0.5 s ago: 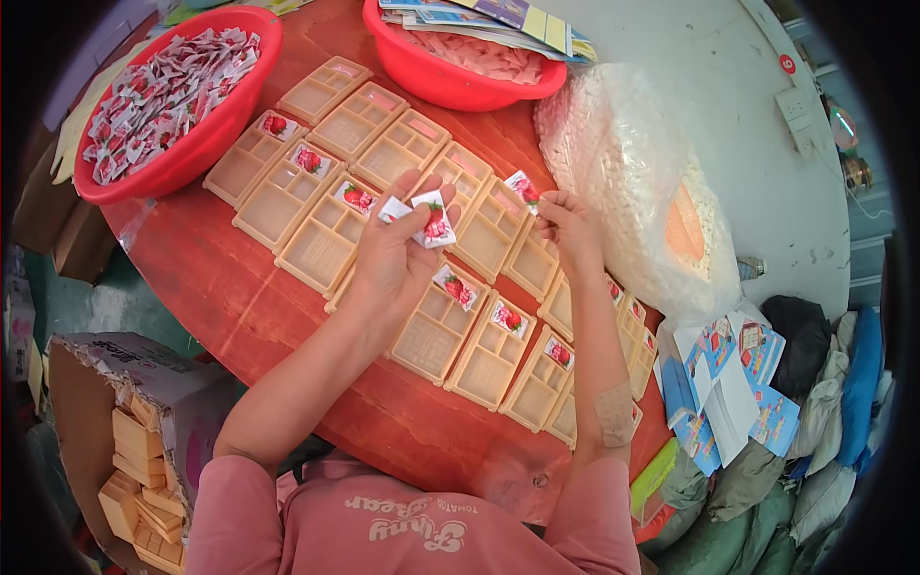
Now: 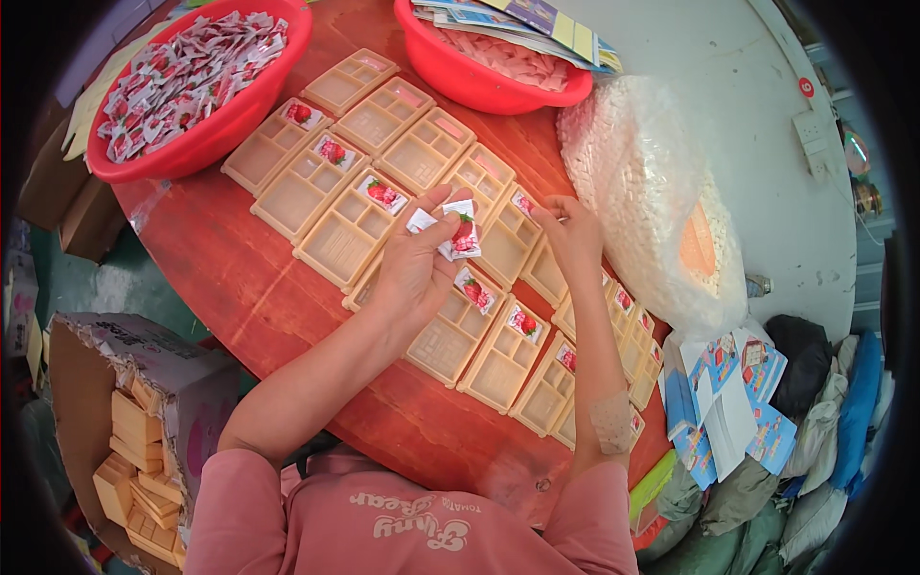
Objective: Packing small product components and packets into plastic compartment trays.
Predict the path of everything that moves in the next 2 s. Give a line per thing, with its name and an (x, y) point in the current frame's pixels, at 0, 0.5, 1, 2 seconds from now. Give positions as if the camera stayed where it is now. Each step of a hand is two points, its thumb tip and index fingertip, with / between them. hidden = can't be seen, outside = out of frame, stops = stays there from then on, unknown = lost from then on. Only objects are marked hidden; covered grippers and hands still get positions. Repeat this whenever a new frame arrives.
strawberry-print packet: (461, 229) (515, 168) (489, 166) hidden
strawberry-print packet: (427, 227) (418, 225) (426, 227) (445, 122)
left hand: (449, 214)/(445, 187) (431, 197)/(431, 183) (406, 190)/(431, 175) (326, 198)/(360, 182)
right hand: (540, 208)/(549, 205) (523, 175)/(518, 172) (506, 158)/(509, 152) (460, 137)/(459, 133)

